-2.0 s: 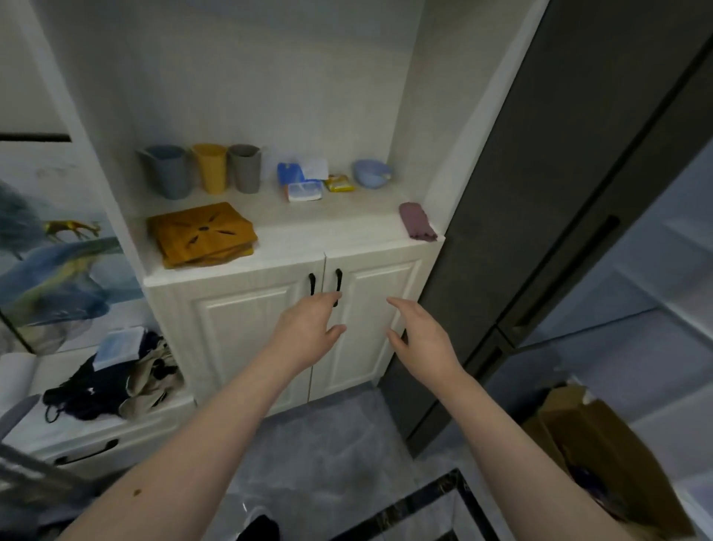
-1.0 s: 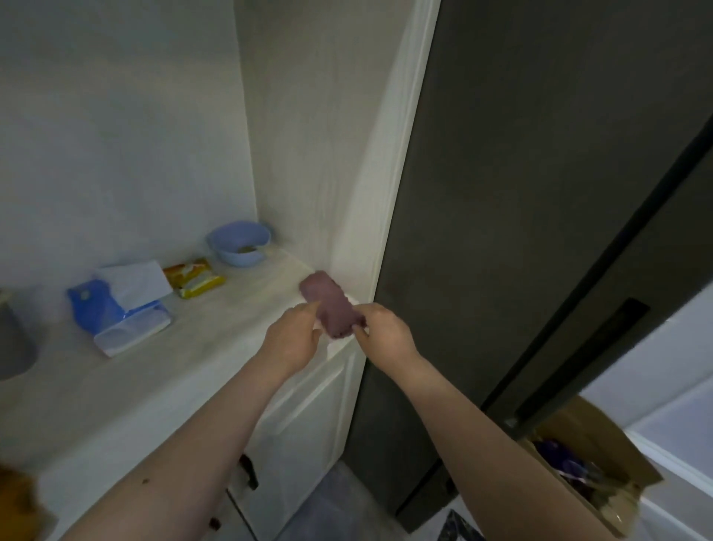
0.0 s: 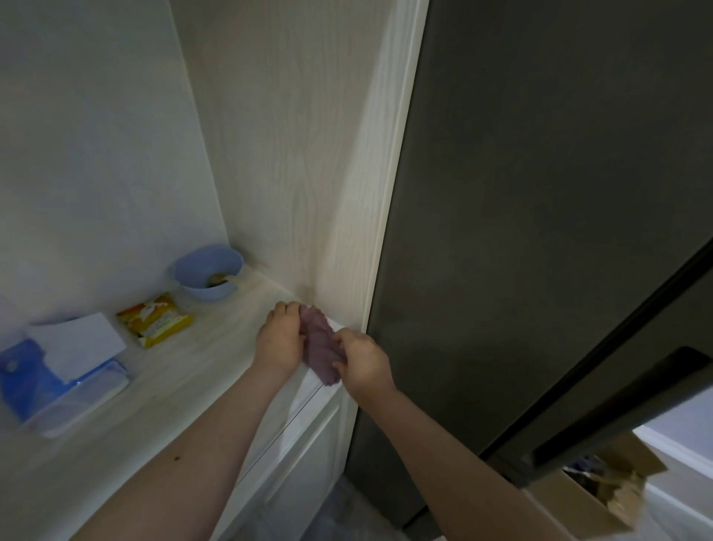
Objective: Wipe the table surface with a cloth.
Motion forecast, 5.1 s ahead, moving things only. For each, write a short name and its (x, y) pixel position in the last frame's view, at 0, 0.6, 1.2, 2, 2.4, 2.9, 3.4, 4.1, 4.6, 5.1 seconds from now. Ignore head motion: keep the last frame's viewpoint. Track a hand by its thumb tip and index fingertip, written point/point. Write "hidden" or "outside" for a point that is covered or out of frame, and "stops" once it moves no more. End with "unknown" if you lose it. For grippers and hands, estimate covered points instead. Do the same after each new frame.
mauve cleaning cloth: (321, 345) (369, 374) outside hidden hidden hidden hidden hidden hidden hidden
left hand: (300, 331)/(297, 312) (361, 346)/(357, 349) outside outside outside unknown
right hand: (338, 359)/(337, 344) (371, 394)/(387, 359) outside unknown

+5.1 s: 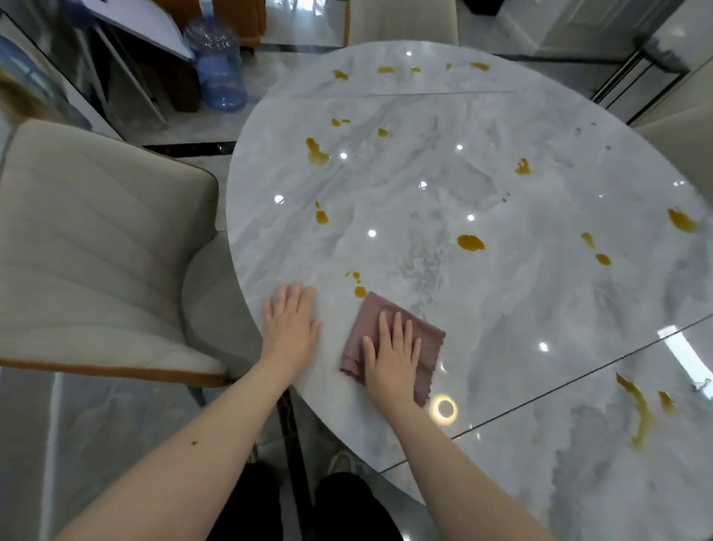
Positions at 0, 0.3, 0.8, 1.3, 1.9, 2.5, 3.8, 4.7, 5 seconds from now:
mauve cleaning cloth: (392, 348) (379, 307) (372, 310) (362, 301) (355, 225) (342, 212) (341, 278) (493, 282) (468, 254)
left hand: (316, 315)/(308, 282) (298, 270)/(291, 240) (293, 254)/(288, 228) (294, 251)/(287, 227) (276, 197)/(267, 178) (275, 197)/(267, 176) (275, 196)/(269, 178) (421, 221)/(421, 198) (417, 215)/(417, 193)
right hand: (371, 340)/(385, 312) (354, 289)/(377, 272) (345, 306)/(358, 279) (334, 299)/(346, 271) (330, 216)/(343, 196) (315, 209)/(325, 188) (313, 283)/(319, 253) (468, 265)/(492, 254) (442, 245)/(457, 227)

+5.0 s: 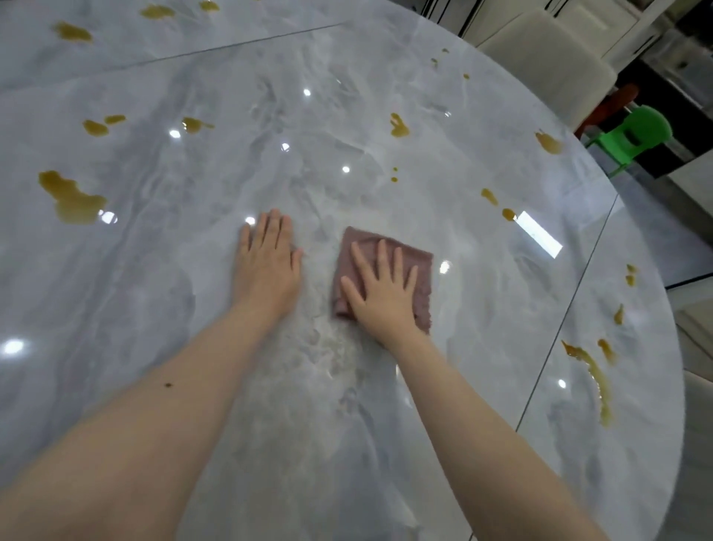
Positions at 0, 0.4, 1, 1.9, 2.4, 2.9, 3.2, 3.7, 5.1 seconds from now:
mauve cleaning cloth: (383, 280) (391, 251) (380, 260) (415, 360) (386, 400) (340, 404) (385, 426) (379, 392) (219, 318)
left hand: (296, 247)/(282, 213) (290, 246)/(282, 214) (285, 245)/(280, 213) (275, 295)/(272, 265) (265, 339)/(260, 302) (250, 327)/(246, 293) (267, 345)/(265, 310) (263, 360)/(262, 327) (8, 294)/outside
right hand: (345, 280)/(355, 244) (356, 249)/(364, 219) (343, 260)/(348, 227) (378, 371)/(377, 323) (350, 424)/(341, 369) (296, 426)/(291, 371) (395, 410)/(371, 391) (365, 419)/(373, 362) (196, 294)/(220, 254)

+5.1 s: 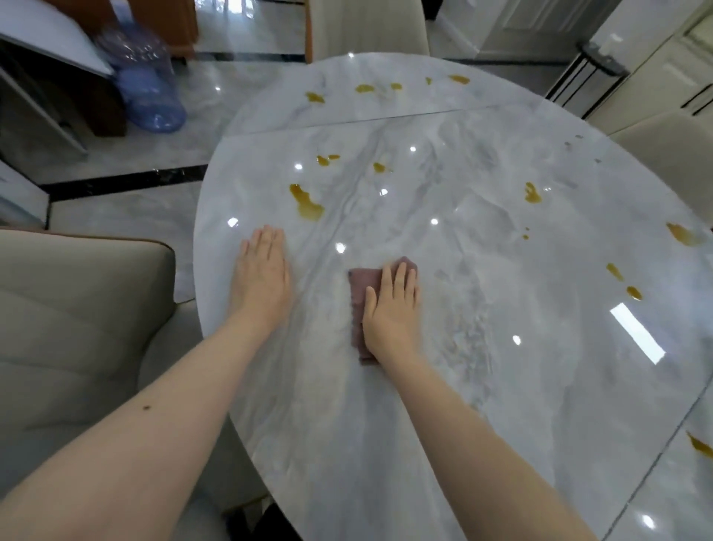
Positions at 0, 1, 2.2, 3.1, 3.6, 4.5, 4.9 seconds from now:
mauve cleaning cloth: (382, 309) (316, 197) (307, 251) (299, 253) (376, 236) (361, 168) (327, 187)
left hand: (277, 255)/(271, 223) (264, 214)/(248, 183) (242, 254)/(224, 227) (239, 255)/(224, 230) (278, 192)/(270, 172) (279, 167)/(268, 156) (277, 167)/(266, 156)
right hand: (374, 287)/(393, 263) (294, 186)/(302, 165) (288, 251)/(282, 223) (280, 248)/(275, 224) (362, 221)/(374, 206) (351, 161)/(354, 145) (316, 189)/(310, 172)

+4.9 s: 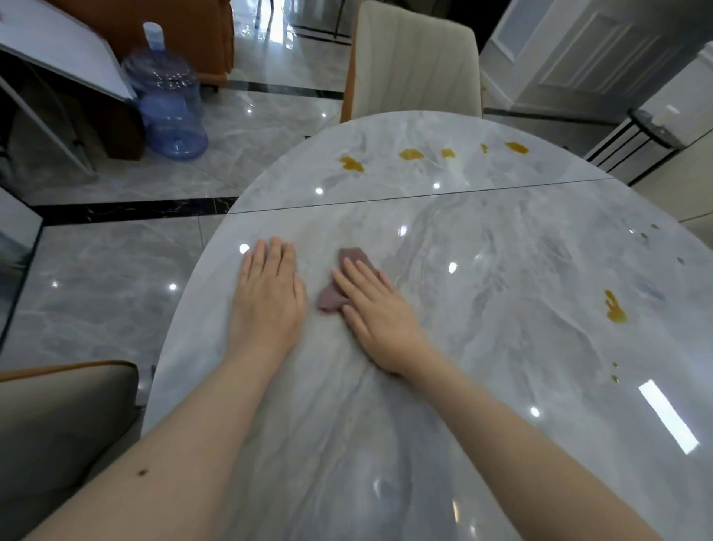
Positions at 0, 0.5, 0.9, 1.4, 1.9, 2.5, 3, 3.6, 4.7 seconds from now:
mauve cleaning cloth: (359, 299) (353, 323) (364, 281) (333, 293) (349, 383) outside outside outside outside
left hand: (294, 274)/(282, 248) (292, 272)/(282, 245) (288, 268)/(283, 243) (225, 432)/(212, 381) (187, 516)/(184, 445) outside outside outside outside
right hand: (344, 305)/(337, 273) (338, 338)/(330, 299) (347, 280)/(352, 250) (308, 286)/(329, 256) (325, 379)/(338, 335) outside outside outside outside

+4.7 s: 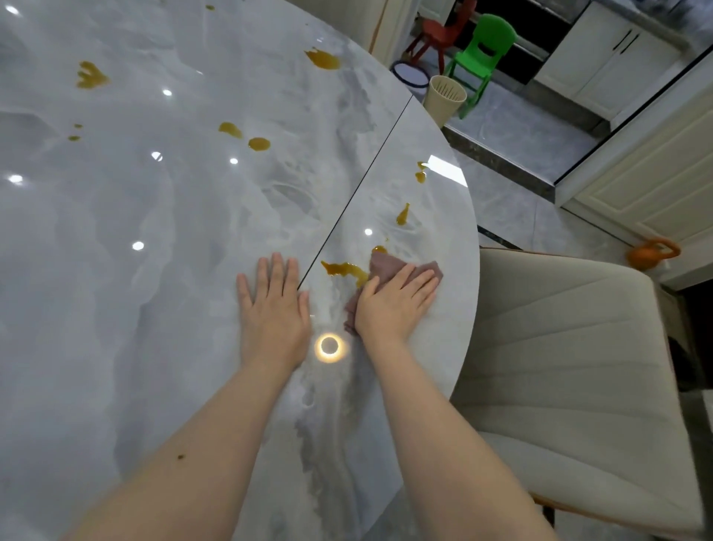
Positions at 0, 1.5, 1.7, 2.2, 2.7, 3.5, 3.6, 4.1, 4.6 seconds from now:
mauve cleaning cloth: (390, 288) (347, 328) (388, 312) (381, 326) (387, 386) (400, 338) (402, 339) (424, 229) (416, 216)
left hand: (300, 289)/(288, 259) (291, 294)/(284, 258) (284, 297)/(283, 263) (271, 352)/(255, 313) (261, 356)/(257, 310) (297, 326)/(283, 323) (316, 303)/(308, 287) (359, 216)/(347, 188) (357, 206)/(343, 189)
right hand: (378, 280)/(415, 265) (347, 336)/(334, 298) (385, 310)/(384, 273) (366, 320)/(372, 286) (370, 387)/(372, 343) (395, 330)/(403, 302) (393, 333)/(399, 305) (410, 222)/(428, 204) (411, 215)/(405, 200)

